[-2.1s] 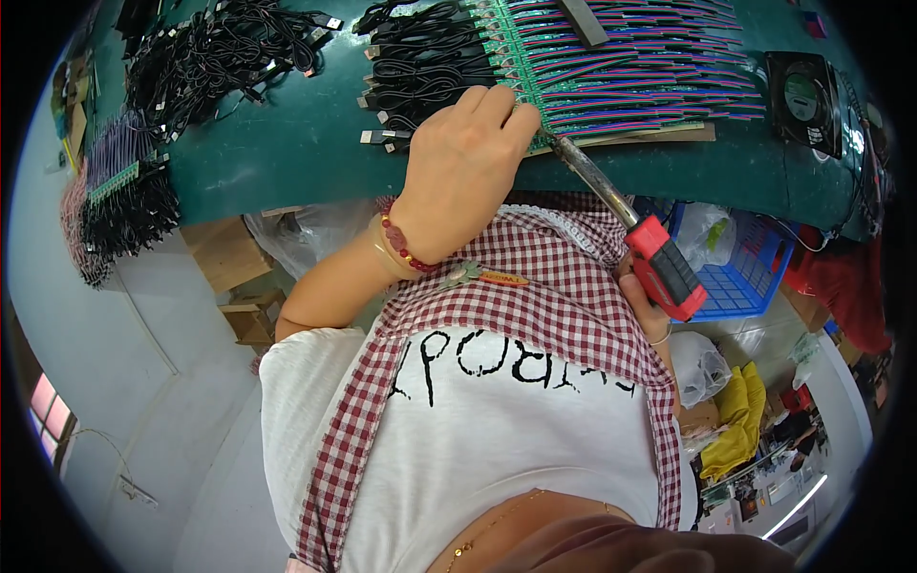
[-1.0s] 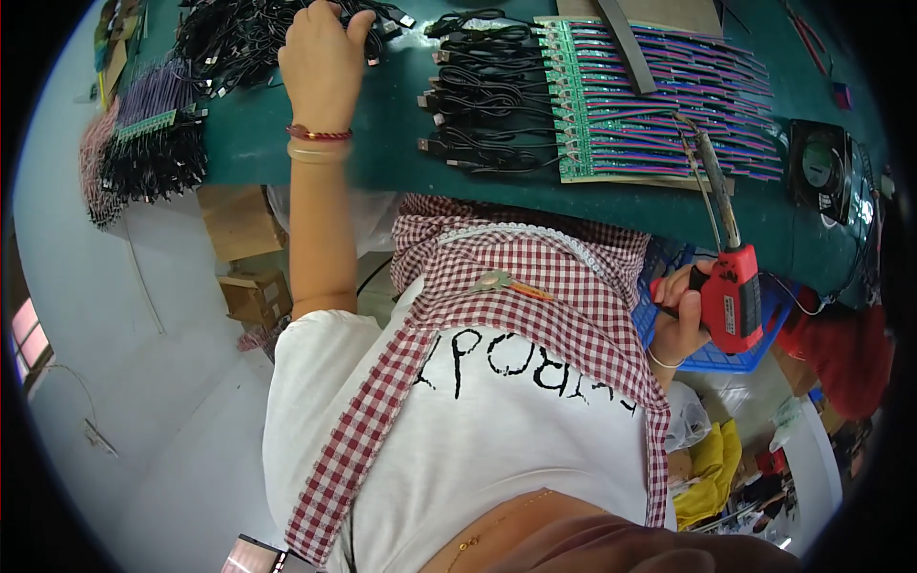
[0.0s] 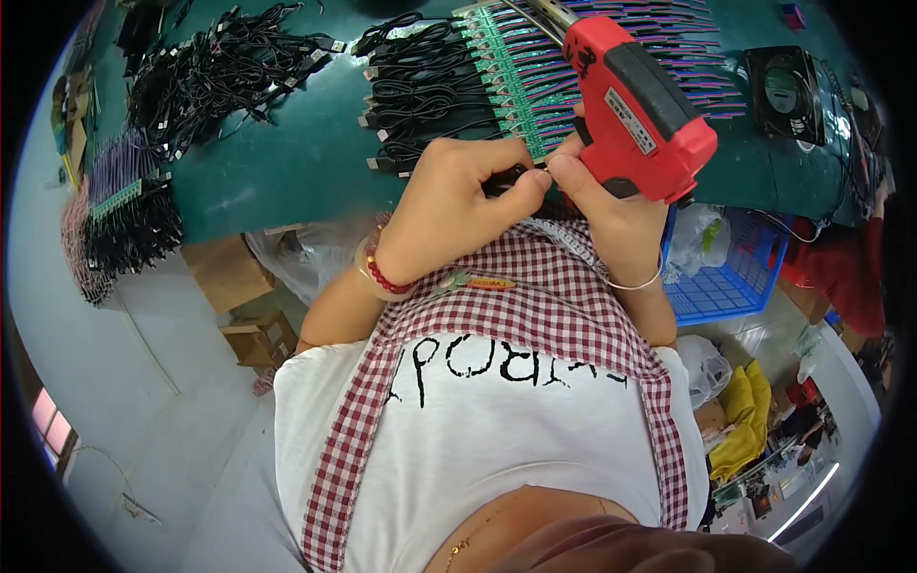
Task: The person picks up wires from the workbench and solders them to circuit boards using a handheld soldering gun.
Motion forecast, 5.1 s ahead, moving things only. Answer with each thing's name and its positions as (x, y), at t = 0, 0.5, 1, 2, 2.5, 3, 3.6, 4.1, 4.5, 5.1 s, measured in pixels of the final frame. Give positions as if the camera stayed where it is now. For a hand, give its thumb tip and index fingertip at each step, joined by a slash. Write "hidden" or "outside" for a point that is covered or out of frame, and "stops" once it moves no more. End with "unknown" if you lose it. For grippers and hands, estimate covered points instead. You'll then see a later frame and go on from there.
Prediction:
red soldering gun: (633, 115) (645, 109) (640, 135) (694, 231) (664, 271) (667, 278) (670, 279) (668, 280) (666, 279) (659, 274)
black USB cable: (509, 178) (501, 174) (503, 186) (406, 166) stops
left hand: (535, 176)/(523, 178) (525, 174)/(511, 172) (535, 177)/(528, 175) (511, 158)/(507, 157) (507, 155)/(506, 157) (511, 160)/(510, 154) (510, 163)/(511, 157) (508, 163)/(509, 154) (514, 156)/(511, 152) (516, 159)/(510, 147)
right hand: (557, 161)/(566, 144) (568, 153)/(571, 132) (556, 168)/(570, 128) (638, 241)/(654, 206) (616, 283)/(624, 269) (617, 284)/(627, 272) (620, 287)/(628, 276) (617, 292)/(628, 278) (615, 291)/(627, 275) (609, 283)/(619, 271)

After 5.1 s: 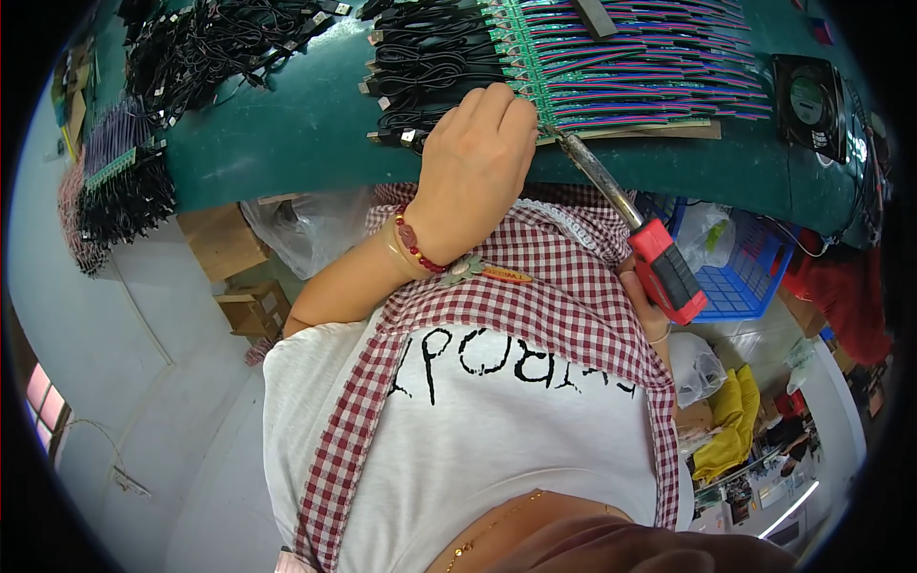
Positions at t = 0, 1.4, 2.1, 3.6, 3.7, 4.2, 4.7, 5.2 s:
red soldering gun: (665, 269) (670, 275) (674, 283) (667, 21) (664, 18) outside (712, 21) (736, 49)
green circuit board panel with colored wires and black cables: (524, 62) (524, 62) (524, 62) (493, 58) (493, 56) (435, 39) (86, 175) (109, 163)
black USB cable: (415, 139) (416, 140) (416, 140) (440, 135) (443, 134) (393, 135) hidden hidden
long flat metal bar: (595, 16) (595, 16) (595, 16) outside outside outside outside outside
left hand: (528, 137)/(524, 125) (524, 136)/(523, 132) (526, 134)/(527, 129) outside/(440, 4) outside/(437, 4) outside (51, 210)/(55, 201) (86, 185)/(76, 195)
right hand: (614, 274)/(625, 262) (616, 282)/(629, 268) (618, 285)/(628, 272) (623, 40)/(615, 7) (618, 37)/(610, 4) (653, 12)/outside (678, 34)/outside (703, 63)/(688, 24)

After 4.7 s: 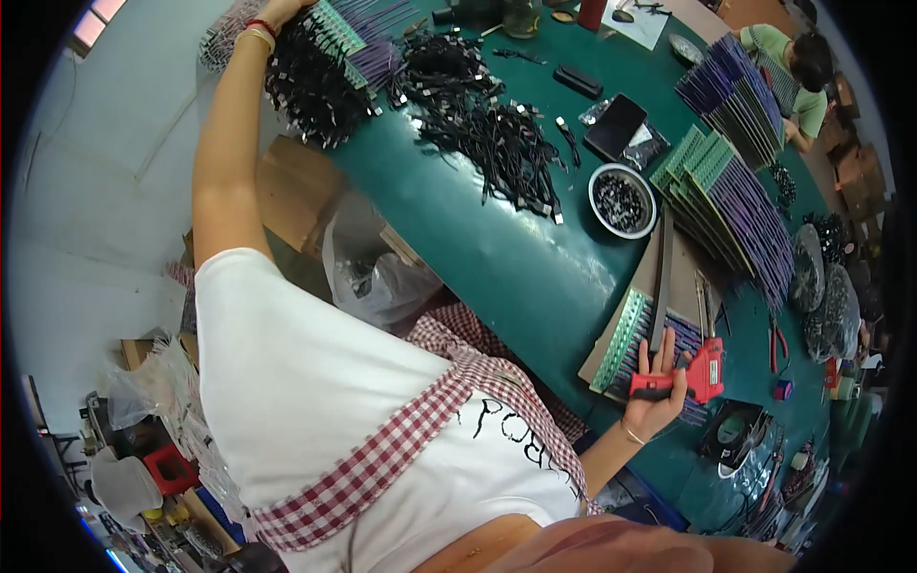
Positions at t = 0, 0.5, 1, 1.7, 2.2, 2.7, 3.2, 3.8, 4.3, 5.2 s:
red soldering gun: (704, 372) (706, 389) (708, 380) (703, 381) (718, 398) (718, 380) (683, 352) (690, 364) (674, 398) (671, 410)
green circuit board panel with colored wires and black cables: (338, 36) (339, 53) (365, 75) stops
long flat metal bar: (663, 279) (670, 293) (670, 286) (673, 298) stops
small black component: hidden hidden hidden hidden hidden hidden (629, 352) (625, 318) (622, 296) (623, 298)
left hand: outside (321, 33)/(307, 23) (635, 329)/(640, 291) (625, 330)/(628, 290) (626, 219)/(622, 214) (629, 244)/(626, 245) (618, 346)/(633, 343) (612, 316)/(607, 317) (619, 295)/(611, 298) (621, 296)/(611, 298)
right hand: (682, 372)/(689, 349) (684, 391)/(691, 369) (685, 380)/(690, 362) (680, 378)/(684, 361) (691, 400)/(700, 378) (682, 386)/(692, 365) (638, 352)/(651, 339) (646, 364)/(659, 355) (644, 399)/(647, 390) (638, 410)/(644, 403)

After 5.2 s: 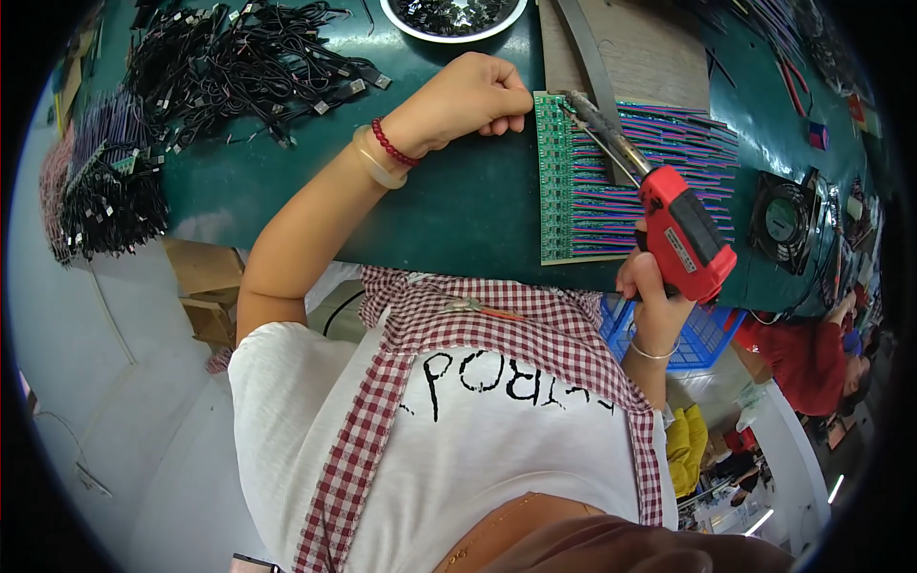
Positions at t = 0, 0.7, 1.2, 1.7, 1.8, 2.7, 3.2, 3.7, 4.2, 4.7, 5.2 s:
red soldering gun: (683, 233) (700, 243) (731, 249) (741, 255) (743, 252) (729, 247) (696, 249) (704, 235) (676, 251) (671, 251) (688, 254)
small black component: hidden hidden hidden hidden hidden hidden (600, 262) (566, 180) (534, 117) stops
left hand: (531, 101)/(520, 111) (530, 104)/(521, 112) (520, 95)/(505, 106) outside outside (514, 95)/(525, 88) (593, 261)/(609, 251) (534, 151)/(526, 160) (530, 115)/(512, 127) stops
right hand: (638, 251)/(643, 231) (649, 257)/(655, 226) (690, 266)/(682, 225) (708, 272)/(698, 231) (709, 269)/(700, 228) (674, 263)/(682, 220) (602, 271)/(640, 217) (629, 253)/(648, 210) (628, 270)/(637, 238) (621, 271)/(629, 248) (635, 271)/(645, 237)

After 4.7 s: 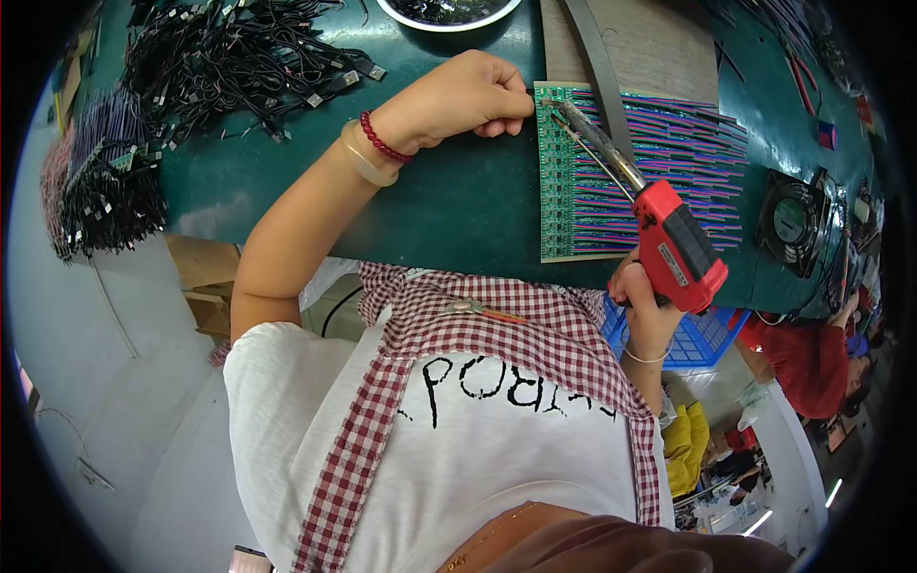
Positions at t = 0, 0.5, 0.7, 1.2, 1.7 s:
red soldering gun: (676, 246) (694, 250) (697, 252) (723, 262) (737, 246)
left hand: (530, 110)/(518, 119) (529, 110)/(518, 119) (532, 108)/(517, 118) outside outside
right hand: (625, 265)/(633, 242) (640, 266)/(650, 231) (644, 268)/(652, 231) (674, 276)/(677, 237) (685, 261)/(686, 217)

